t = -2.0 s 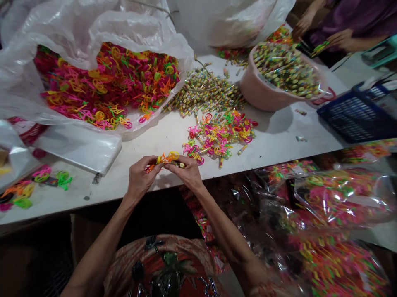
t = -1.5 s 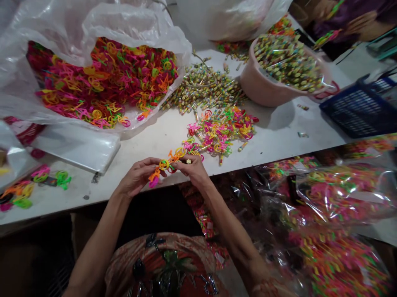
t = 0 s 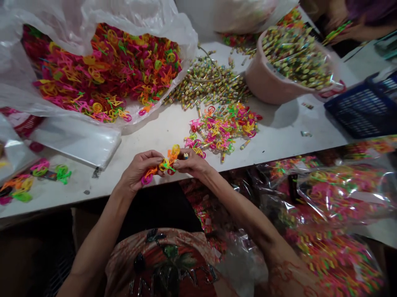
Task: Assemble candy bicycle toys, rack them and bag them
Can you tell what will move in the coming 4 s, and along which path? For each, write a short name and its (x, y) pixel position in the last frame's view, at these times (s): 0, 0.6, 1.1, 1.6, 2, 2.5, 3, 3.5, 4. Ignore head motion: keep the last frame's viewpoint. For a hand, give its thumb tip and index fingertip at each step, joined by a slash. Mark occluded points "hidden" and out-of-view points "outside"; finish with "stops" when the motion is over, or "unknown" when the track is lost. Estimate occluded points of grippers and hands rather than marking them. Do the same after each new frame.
orange toy bicycle with pink and yellow wheels: (154, 172) (155, 174) (163, 166) (160, 164) (146, 170) (148, 171) (156, 166) (153, 170) (155, 167)
orange and yellow toy bicycle: (172, 158) (177, 155) (181, 153) (174, 146) (163, 155) (162, 152) (161, 151) stops
small candy tube: (185, 155) (191, 160) (195, 160) (189, 153) (182, 163) (179, 157) (176, 154) (176, 153) (174, 149)
left hand: (167, 164)/(162, 162) (163, 160)/(163, 156) (166, 153)/(162, 156) (159, 153)/(157, 147) (147, 166)/(143, 154) (150, 163)/(150, 156) (150, 160)/(151, 152) (156, 160)/(156, 157) (152, 160)/(156, 152)
right hand: (173, 167)/(174, 163) (169, 161)/(173, 160) (172, 159)/(178, 161) (164, 153)/(169, 153) (153, 161)/(161, 158) (155, 160)/(163, 160) (157, 157)/(161, 156) (162, 159)/(164, 158) (158, 154)/(163, 154)

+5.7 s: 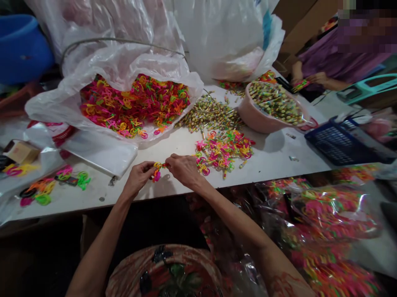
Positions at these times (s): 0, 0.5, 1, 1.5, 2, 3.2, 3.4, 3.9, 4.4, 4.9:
orange toy bicycle with pink and yellow wheels: (156, 171) (160, 168) (162, 158) (162, 158) (162, 158) (156, 162) (154, 164) (150, 164) (151, 163) (169, 170)
orange and yellow toy bicycle: (166, 169) (170, 172) (173, 175) (165, 174) (168, 174) (164, 177) (163, 178) (162, 178) hidden hidden
small candy tube: hidden hidden hidden (173, 166) (175, 163) (170, 165) (168, 167) (168, 163) (187, 154) (181, 169)
left hand: (160, 166)/(159, 165) (160, 162)/(161, 161) (160, 158)/(162, 163) (161, 164)/(156, 164) (162, 166)/(158, 162) (157, 168)/(154, 165) (158, 169)/(153, 165) (154, 169)/(151, 166) (154, 165)/(153, 165) (172, 172)/(167, 172)
right hand: (168, 164)/(167, 165) (165, 162)/(164, 160) (166, 166)/(167, 169) (162, 169)/(161, 170) (163, 168)/(164, 168) (160, 167)/(158, 169) (159, 168)/(157, 170) (157, 171)/(156, 172) (177, 160)/(177, 153) (176, 169)/(175, 169)

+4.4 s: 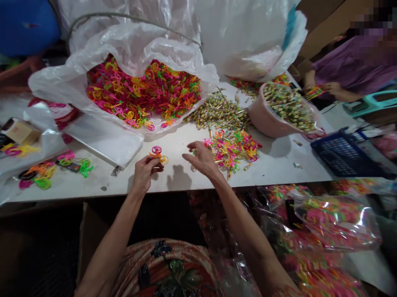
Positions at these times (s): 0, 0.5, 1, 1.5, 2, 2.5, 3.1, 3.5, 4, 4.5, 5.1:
orange toy bicycle with pink and yellow wheels: (158, 157) (176, 166) (190, 177) (192, 176) (205, 159) hidden hidden hidden hidden hidden hidden
small candy tube: (194, 151) (188, 166) (197, 175) (197, 177) hidden hidden hidden hidden hidden hidden hidden
yellow toy bicycle: hidden hidden hidden hidden hidden hidden hidden (159, 124) (180, 151) (185, 160) hidden
small candy tube: hidden hidden hidden hidden hidden hidden hidden hidden (187, 150) (193, 159) hidden
left hand: (162, 159)/(159, 159) (179, 168)/(173, 167) (195, 179)/(189, 176) (197, 178)/(191, 176) (201, 165)/(196, 157) (223, 165)/(224, 150) (172, 116)/(174, 116) (165, 125)/(163, 115) (182, 150)/(175, 145) (188, 160)/(179, 155) (170, 126)/(168, 125)
right hand: (183, 156)/(184, 149) (183, 165)/(181, 165) (198, 176)/(196, 173) (201, 175)/(197, 175) (216, 157)/(214, 158) (210, 120)/(211, 122) (189, 139)/(188, 133) (196, 139)/(193, 139) (190, 148)/(187, 153) (193, 159)/(189, 160) (199, 149)/(197, 147)

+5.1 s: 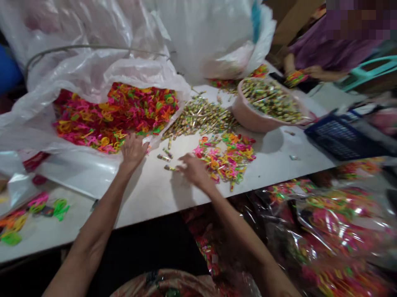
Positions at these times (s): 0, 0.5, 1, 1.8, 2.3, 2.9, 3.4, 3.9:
toy bicycle with lime and red wheels: hidden hidden (159, 182) (168, 183) hidden hidden hidden hidden
yellow toy bicycle with pink and lime wheels: hidden hidden hidden hidden hidden (130, 146) (158, 182) (163, 187)
left hand: (146, 146)/(145, 146) (140, 159)/(142, 156) (158, 180)/(152, 176) (173, 182)/(166, 178) (127, 148)/(128, 152) (136, 150)/(131, 150) (160, 185)/(155, 178) (165, 190)/(161, 181)
right hand: (180, 165)/(179, 163) (172, 171)/(169, 170) (169, 179)/(167, 179) (174, 180)/(175, 185) (166, 161)/(162, 161) (163, 171)/(162, 167) (168, 179)/(167, 180) (170, 184)/(168, 184)

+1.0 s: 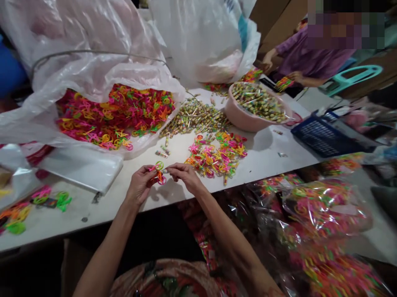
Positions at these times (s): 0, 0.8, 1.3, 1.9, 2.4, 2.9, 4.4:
toy bicycle with lime and red wheels: (159, 172) (168, 174) hidden hidden hidden hidden hidden
yellow toy bicycle with pink and lime wheels: hidden hidden hidden (132, 140) (158, 172) (163, 176) hidden
left hand: (158, 169)/(153, 167) (172, 173)/(166, 170) (129, 143)/(130, 146) (137, 144)/(132, 145) (160, 174)/(155, 169) (165, 178)/(161, 172) (160, 178)/(160, 174)
right hand: (168, 170)/(166, 170) (173, 171)/(174, 176) (165, 156)/(162, 156) (162, 164)/(162, 161) (168, 169)/(166, 171) (169, 173)/(168, 174) (171, 173)/(171, 171)

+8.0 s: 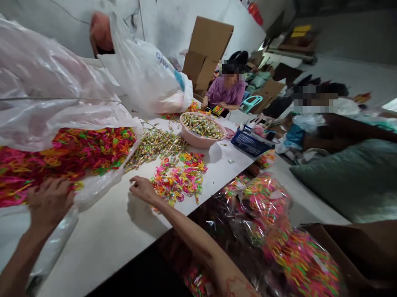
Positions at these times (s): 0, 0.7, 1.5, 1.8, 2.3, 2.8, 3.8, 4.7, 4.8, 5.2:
pink toy bicycle with yellow wheels: hidden (113, 220) (119, 222) (125, 221) hidden hidden hidden hidden hidden hidden
small candy tube: (133, 184) (125, 214) (128, 217) (133, 219) hidden hidden hidden hidden hidden hidden
green toy bicycle with red and lime wheels: hidden hidden hidden hidden hidden hidden (125, 223) (136, 220) (139, 213) (143, 193)
small candy tube: hidden hidden hidden hidden hidden (139, 178) (128, 221) (138, 221) (142, 212) hidden
left hand: (80, 195)/(77, 192) (119, 218)/(121, 211) (123, 220)/(126, 214) (128, 219)/(129, 217) (96, 184)/(101, 177) (109, 174)/(113, 174) (121, 226)/(122, 211) (138, 218)/(136, 210) (138, 213)/(138, 203) (94, 173)/(101, 171)
right hand: (131, 192)/(127, 186) (128, 211)/(131, 209) (131, 212)/(133, 213) (131, 213)/(134, 215) (138, 163)/(135, 165) (138, 179)/(134, 177) (127, 217)/(128, 220) (138, 217)/(136, 218) (143, 210)/(141, 212) (138, 179)/(136, 177)

